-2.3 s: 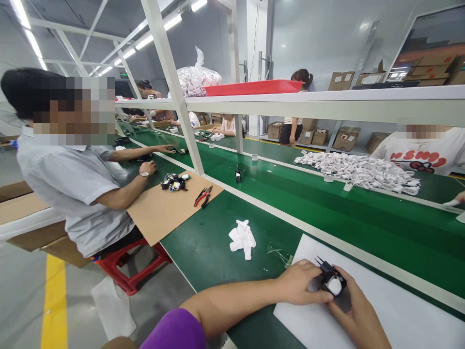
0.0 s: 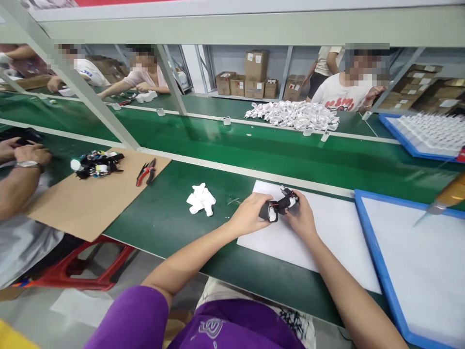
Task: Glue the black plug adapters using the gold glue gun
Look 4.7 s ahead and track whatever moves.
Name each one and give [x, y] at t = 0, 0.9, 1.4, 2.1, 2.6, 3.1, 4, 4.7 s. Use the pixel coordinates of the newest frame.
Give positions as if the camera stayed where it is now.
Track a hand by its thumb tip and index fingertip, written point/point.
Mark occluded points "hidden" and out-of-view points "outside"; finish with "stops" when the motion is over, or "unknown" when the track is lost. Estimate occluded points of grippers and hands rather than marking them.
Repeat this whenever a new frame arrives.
black plug adapter: [270, 210] [257, 215] [259, 213] [262, 208] [263, 191] [262, 201] [301, 225] [325, 242]
gold glue gun: [450, 194] [450, 194] [450, 194] [450, 194] [450, 194] outside [412, 145] [415, 150]
left hand: [271, 221]/[274, 202] [268, 227]/[265, 212] [269, 229]/[260, 211] [275, 228]/[267, 208] [263, 213]/[262, 186] [263, 212]/[266, 188] [289, 237]/[286, 220] [303, 246]/[297, 226]
right hand: [284, 206]/[292, 191] [265, 235]/[255, 233] [263, 237]/[252, 239] [269, 230]/[256, 228] [287, 202]/[300, 184] [439, 177]/[452, 174] [368, 159]/[345, 161] [365, 164]/[344, 164]

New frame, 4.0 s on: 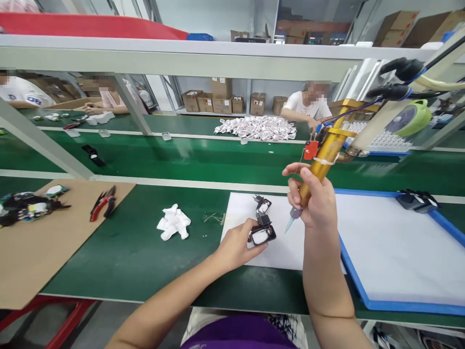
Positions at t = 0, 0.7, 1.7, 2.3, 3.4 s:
black plug adapter: [262, 206] [262, 206] [262, 206] [262, 206] [278, 208]
black plug adapter: [262, 232] [272, 238] [285, 231] [251, 230] [266, 208]
gold glue gun: [325, 157] [330, 162] [326, 158] [346, 151] [391, 153]
left hand: [265, 246]/[261, 229] [278, 251]/[270, 233] [291, 242]/[280, 227] [256, 242]/[252, 229] [260, 231]/[266, 216]
right hand: [303, 169]/[290, 172] [300, 173]/[290, 174] [305, 169]/[295, 167] [319, 160]/[334, 158] [268, 219]/[282, 197]

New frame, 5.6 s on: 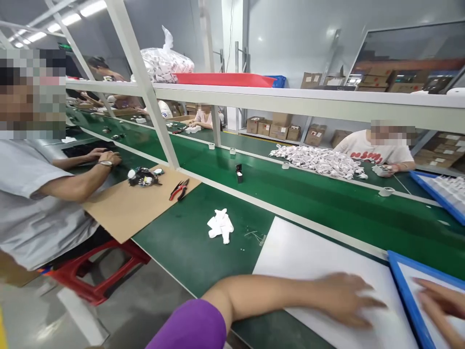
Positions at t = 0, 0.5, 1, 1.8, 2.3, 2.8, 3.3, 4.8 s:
black plug adapter: [239, 174] [247, 169] [293, 182] [326, 238] [376, 264] [376, 267] [396, 274] [343, 261]
gold glue gun: hidden hidden outside [433, 200] [431, 199] [430, 201] [425, 198] outside
left hand: [372, 324]/[383, 301] [250, 179]/[237, 168] [283, 208]/[281, 185] [297, 251]/[297, 235] [321, 279]/[318, 259] [325, 282]/[319, 261] [348, 290]/[331, 266] [310, 295]/[313, 273]

